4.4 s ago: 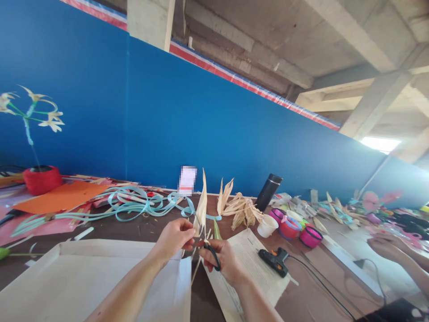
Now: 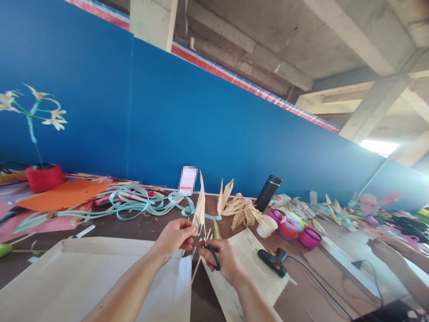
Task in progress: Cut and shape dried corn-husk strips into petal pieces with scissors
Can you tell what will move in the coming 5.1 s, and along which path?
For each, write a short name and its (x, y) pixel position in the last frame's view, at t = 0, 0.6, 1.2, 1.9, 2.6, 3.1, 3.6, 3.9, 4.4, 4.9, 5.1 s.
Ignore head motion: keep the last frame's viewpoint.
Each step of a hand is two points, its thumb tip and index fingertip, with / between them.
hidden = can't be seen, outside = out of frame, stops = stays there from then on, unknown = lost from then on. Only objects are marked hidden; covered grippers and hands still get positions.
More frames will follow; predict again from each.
left hand: (200, 227)/(196, 231) (197, 224)/(194, 228) (194, 222)/(193, 222) (185, 219)/(184, 220) (190, 218)/(188, 220) (193, 220)/(191, 221) (194, 220)/(191, 222) (194, 220)/(191, 223) stops
right hand: (200, 249)/(197, 250) (201, 251)/(197, 247) (199, 254)/(195, 250) (205, 262)/(198, 261) (202, 256)/(198, 255) (202, 253)/(197, 252) stops

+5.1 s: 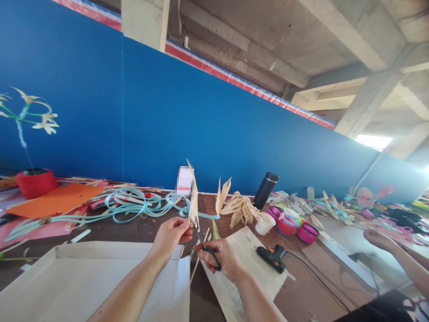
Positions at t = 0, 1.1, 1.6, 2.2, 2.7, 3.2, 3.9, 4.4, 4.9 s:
pointed dried corn husk: (194, 200) (194, 201) (194, 202) (193, 205) (193, 205) (185, 205) (187, 205) stops

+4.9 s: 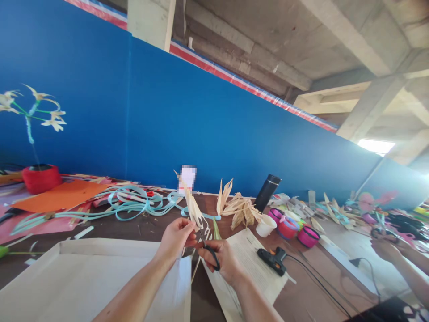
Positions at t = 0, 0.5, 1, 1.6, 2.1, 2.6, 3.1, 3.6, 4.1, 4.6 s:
left hand: (196, 222)/(193, 227) (195, 221)/(192, 225) (196, 221)/(192, 226) (197, 223)/(194, 227) (197, 223)/(194, 228) (198, 225)/(195, 229) (197, 225)/(195, 229) (197, 225)/(194, 228) (194, 222)/(192, 226) (183, 219)/(183, 218)
right hand: (200, 249)/(196, 253) (200, 249)/(196, 251) (200, 249)/(196, 251) (200, 248)/(196, 251) (200, 248)/(196, 252) (200, 248)/(196, 251) (200, 248)/(197, 253) (201, 249)/(197, 253) (199, 251)/(196, 249) (197, 261)/(194, 260)

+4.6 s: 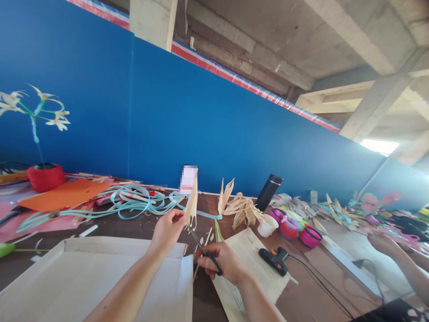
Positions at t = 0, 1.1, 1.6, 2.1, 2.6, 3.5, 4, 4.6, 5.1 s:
pointed dried corn husk: (192, 202) (198, 205) (197, 205) (194, 203) (194, 203) (197, 203) (197, 203) (203, 211) (207, 214)
left hand: (185, 218)/(185, 217) (189, 218)/(188, 219) (188, 218)/(188, 219) (186, 218)/(185, 218) (188, 218)/(187, 220) (189, 220)/(187, 221) (189, 220)/(188, 221) (196, 226)/(193, 228) (197, 229)/(194, 230)

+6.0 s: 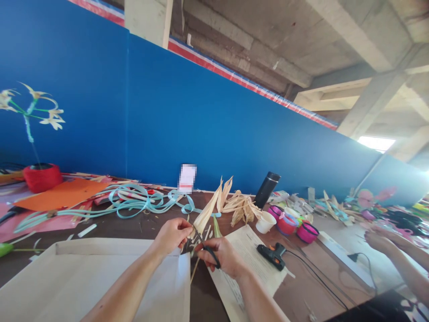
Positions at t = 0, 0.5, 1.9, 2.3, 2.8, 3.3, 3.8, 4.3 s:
pointed dried corn husk: (206, 213) (212, 210) (215, 207) (215, 209) (214, 209) stops
black-handled scissors: (204, 247) (207, 244) (211, 239) stops
left hand: (194, 228)/(192, 231) (197, 224)/(193, 226) (202, 221)/(200, 224) (203, 222)/(200, 226) (203, 222)/(200, 226) (203, 222)/(199, 226) (204, 225)/(200, 228) (204, 225)/(199, 228)
right hand: (199, 252)/(196, 252) (202, 248)/(199, 248) (204, 244)/(201, 243) stops

